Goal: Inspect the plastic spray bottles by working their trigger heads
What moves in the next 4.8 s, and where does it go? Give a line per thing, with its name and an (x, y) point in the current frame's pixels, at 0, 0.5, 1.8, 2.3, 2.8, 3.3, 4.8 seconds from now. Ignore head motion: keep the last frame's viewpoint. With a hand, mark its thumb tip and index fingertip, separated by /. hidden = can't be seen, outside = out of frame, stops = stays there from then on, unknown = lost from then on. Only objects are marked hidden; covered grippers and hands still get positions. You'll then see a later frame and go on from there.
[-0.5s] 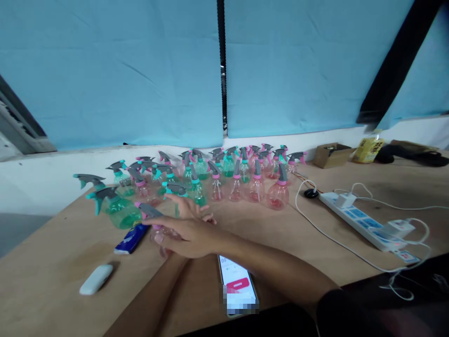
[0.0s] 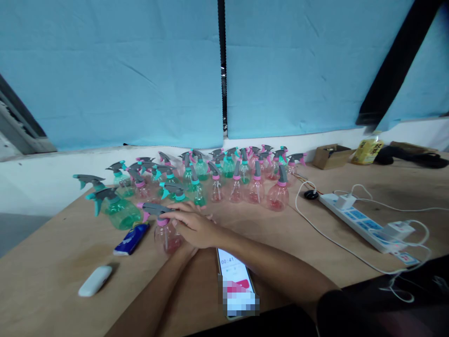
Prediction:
pink spray bottle with grey and pink trigger head: (166, 232) (178, 211) (220, 209) (221, 209) (221, 208) (221, 209) (218, 204)
right hand: (174, 222)/(160, 218) (181, 201)/(175, 195) (212, 199)/(204, 197) (215, 199)/(205, 195) (215, 198)/(208, 195) stops

